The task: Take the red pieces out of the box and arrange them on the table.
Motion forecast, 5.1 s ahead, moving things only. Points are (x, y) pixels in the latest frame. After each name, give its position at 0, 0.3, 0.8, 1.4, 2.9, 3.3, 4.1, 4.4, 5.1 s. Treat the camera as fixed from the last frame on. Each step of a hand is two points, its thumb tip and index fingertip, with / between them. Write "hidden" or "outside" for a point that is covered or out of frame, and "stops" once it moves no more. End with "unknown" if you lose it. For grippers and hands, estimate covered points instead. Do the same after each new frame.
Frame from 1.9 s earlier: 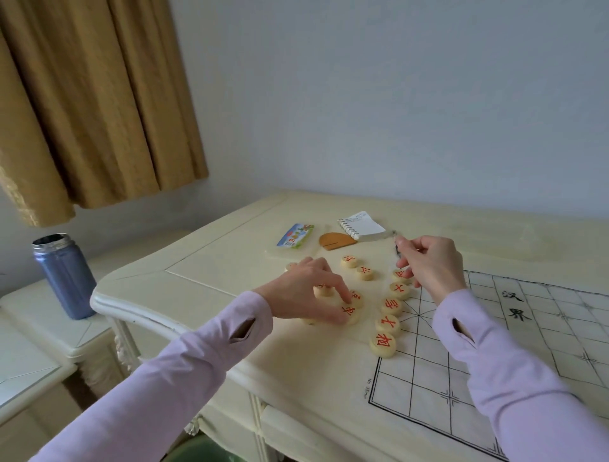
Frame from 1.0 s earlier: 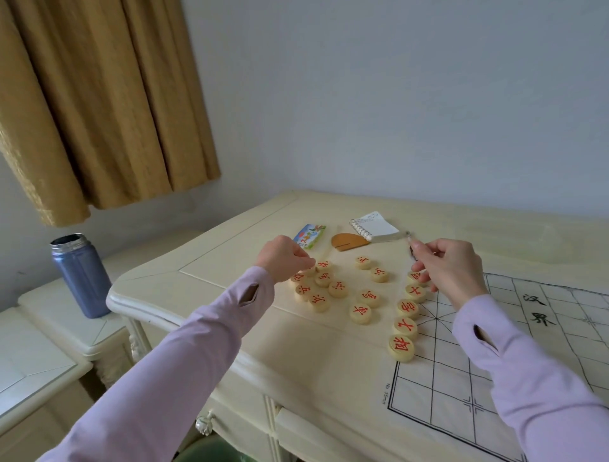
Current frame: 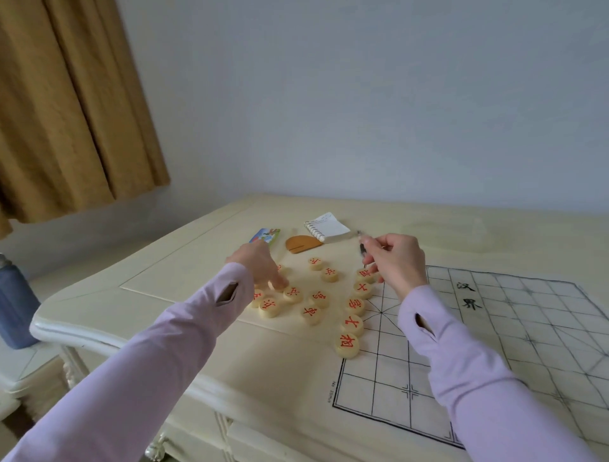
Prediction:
round red horse chess piece: (278, 284) (344, 234) (386, 235) (372, 259) (366, 262) stops
round red horse chess piece: (319, 298) (319, 298) (319, 298) (319, 298) (319, 298) (319, 298) (319, 298) (318, 297) (350, 242)
left hand: (286, 285)/(273, 276) (349, 229)/(342, 227) (355, 236)/(382, 239) (333, 235)/(340, 235) (345, 248)/(348, 250) (295, 249)/(300, 246) (320, 281)/(310, 279) (333, 295)/(310, 288) (352, 233)/(349, 238)
right hand: (366, 237)/(364, 248) (371, 226)/(367, 236) (385, 234)/(389, 237) (369, 258)/(373, 256) (374, 255)/(373, 251) (350, 247)/(348, 244) (338, 255)/(336, 252) (345, 255)/(343, 251) (352, 230)/(352, 239)

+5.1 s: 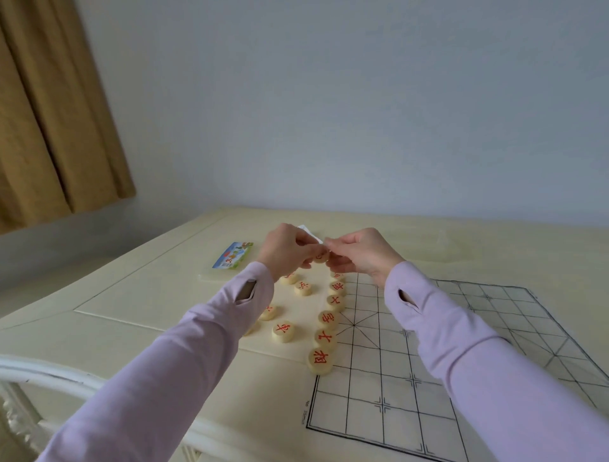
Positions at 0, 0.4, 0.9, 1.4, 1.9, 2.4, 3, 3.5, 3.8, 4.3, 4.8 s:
round red horse chess piece: (322, 255) (343, 238) (340, 249) (321, 299) (316, 389) (316, 391) (316, 384) stops
round red chariot chess piece: (230, 289) (230, 289) (230, 289) (230, 289) (230, 289) (230, 289) (230, 289) (230, 289) (227, 289) (244, 265) (342, 241)
left hand: (323, 246)/(320, 251) (302, 216)/(307, 215) (292, 216)/(301, 214) (314, 256)/(309, 270) (302, 310)/(301, 318) (286, 311)/(287, 319) (210, 285)/(215, 288) (214, 299)/(213, 294) (231, 285)/(220, 291) (247, 265)/(242, 258) (313, 230)/(318, 229)
right hand: (324, 243)/(324, 252) (342, 237)/(344, 238) (338, 248)/(344, 249) (321, 296)/(320, 293) (318, 379)/(323, 375) (315, 369)/(326, 367) (302, 273)/(301, 280) (291, 269)/(291, 272) (293, 268)/(292, 272) (300, 266)/(299, 268) (338, 237)/(338, 237)

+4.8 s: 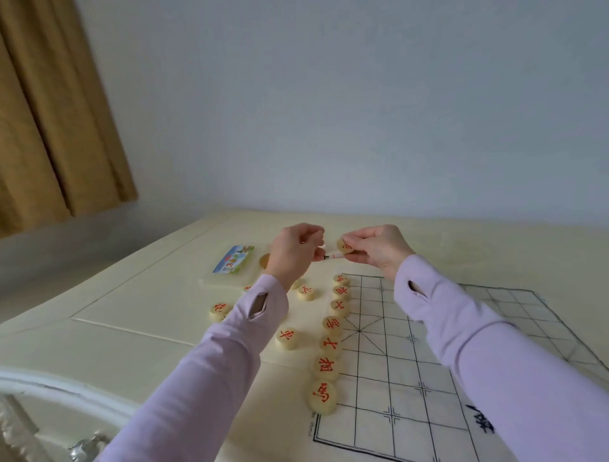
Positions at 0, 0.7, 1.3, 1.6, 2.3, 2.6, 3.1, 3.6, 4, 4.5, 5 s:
round red chariot chess piece: (346, 245) (344, 268) stops
round red chariot chess piece: (286, 338) (286, 338) (286, 338) (286, 338) (289, 336) (286, 335) (315, 316) (331, 402) (319, 429) (314, 429) (313, 430)
left hand: (316, 233)/(321, 232) (306, 236)/(314, 233) (307, 237)/(317, 234) (304, 265)/(306, 263) (293, 340)/(290, 324) (293, 346)/(285, 323) (310, 307)/(308, 307) (295, 313)/(300, 320) (285, 322)/(290, 328) (302, 371)/(292, 382) (304, 420)/(298, 410)
right hand: (342, 240)/(342, 240) (336, 266)/(345, 261) (347, 254)/(350, 253) (336, 255)/(337, 254) (332, 294)/(330, 295) (320, 307)/(319, 306) (311, 309)/(313, 310) (335, 400)/(333, 398) (322, 431)/(323, 410) (321, 430)/(328, 406) (317, 404)/(330, 406)

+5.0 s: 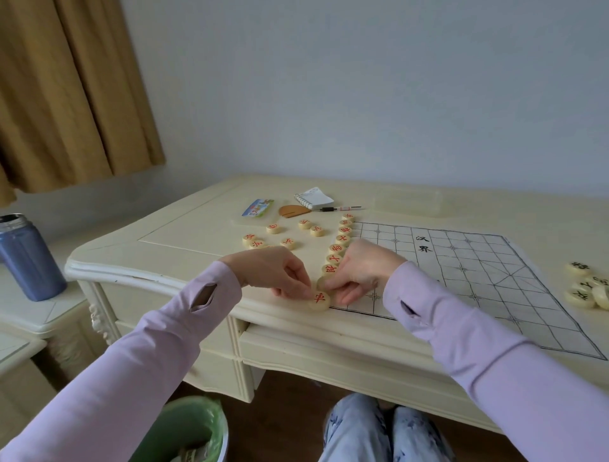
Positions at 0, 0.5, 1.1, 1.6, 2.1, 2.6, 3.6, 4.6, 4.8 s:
round red cannon chess piece: (273, 229) (273, 229) (273, 229) (273, 229) (272, 227) (304, 205) (382, 223) (378, 227) (378, 227)
round red cannon chess piece: (249, 239) (249, 239) (248, 240) (274, 238) stops
round red soldier chess piece: (258, 245) (258, 245) (257, 246) (279, 245) stops
left hand: (313, 294)/(309, 291) (246, 216)/(246, 215) (255, 233)/(250, 236) (248, 217)/(258, 217) (276, 217)/(260, 217) (310, 204)/(303, 201) (343, 191)/(343, 186) (299, 194)/(302, 190) (274, 201)/(277, 198)
right hand: (322, 286)/(331, 289) (332, 215)/(334, 221) (328, 208)/(330, 212) (333, 203)/(331, 204) (337, 203)/(338, 201) (347, 201)/(348, 203) (377, 223)/(389, 221) (369, 211)/(372, 212) (350, 214)/(353, 216)

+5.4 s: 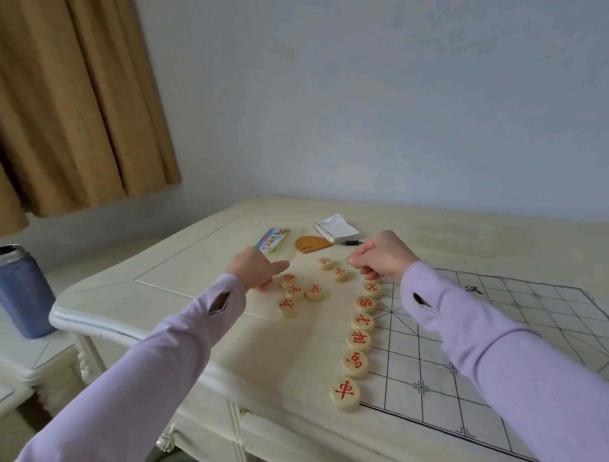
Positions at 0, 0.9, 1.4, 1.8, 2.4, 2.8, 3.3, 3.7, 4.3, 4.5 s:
round red cannon chess piece: (288, 280) (295, 272) (412, 298) (418, 373) (417, 381) stops
round red soldier chess piece: (325, 263) (325, 263) (325, 263) (325, 263) (325, 263) (325, 263) (325, 263) (327, 263) (332, 245) (383, 239)
left hand: (285, 262)/(270, 280) (313, 275)/(298, 270) (405, 294)/(406, 291) (377, 290)/(375, 288) (361, 290)/(361, 292) (308, 257)/(310, 255) (312, 260)/(330, 244) (321, 264)/(334, 254) (337, 258)/(328, 257) (397, 238)/(387, 241)
right hand: (348, 261)/(351, 263) (407, 278)/(406, 275) (418, 292)/(414, 294) (421, 363)/(414, 359) (425, 373)/(417, 364) (406, 272)/(409, 276) (392, 254)/(393, 259) (396, 255)/(398, 258) (414, 245)/(411, 248) (415, 235)/(410, 238)

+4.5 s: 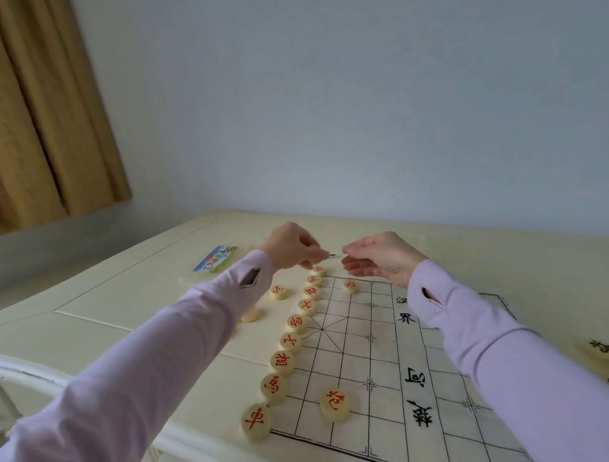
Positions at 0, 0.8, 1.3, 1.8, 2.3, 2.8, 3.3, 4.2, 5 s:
round red soldier chess piece: (315, 256) (374, 269) (372, 278) (372, 278) hidden hidden hidden hidden hidden
round red soldier chess piece: (278, 291) (278, 291) (278, 291) (278, 291) (278, 291) (283, 287) (287, 285) (292, 283) (349, 268)
round red soldier chess piece: (250, 313) (250, 313) (250, 313) (250, 313) (250, 313) (277, 298) (280, 297) hidden hidden
round red soldier chess piece: (229, 315) (229, 315) (229, 315) (229, 315) (221, 315) (261, 303) (267, 288) hidden hidden
round red soldier chess piece: (217, 331) (217, 331) (217, 331) (217, 331) (217, 331) (217, 331) (214, 332) (279, 295) hidden
left hand: (328, 255)/(320, 258) (345, 254)/(346, 252) (335, 261)/(338, 259) (290, 289)/(286, 271) (241, 332)/(226, 301) (264, 306)/(262, 288) (224, 332)/(217, 324) (299, 286)/(285, 280) (345, 269)/(346, 263)
right hand: (344, 252)/(341, 254) (369, 270)/(379, 270) (367, 275)/(379, 274) (375, 260)/(375, 259) (346, 273)/(352, 275) (346, 277)/(350, 279) (332, 278)/(344, 285) (366, 274)/(366, 272) (352, 262)/(351, 261)

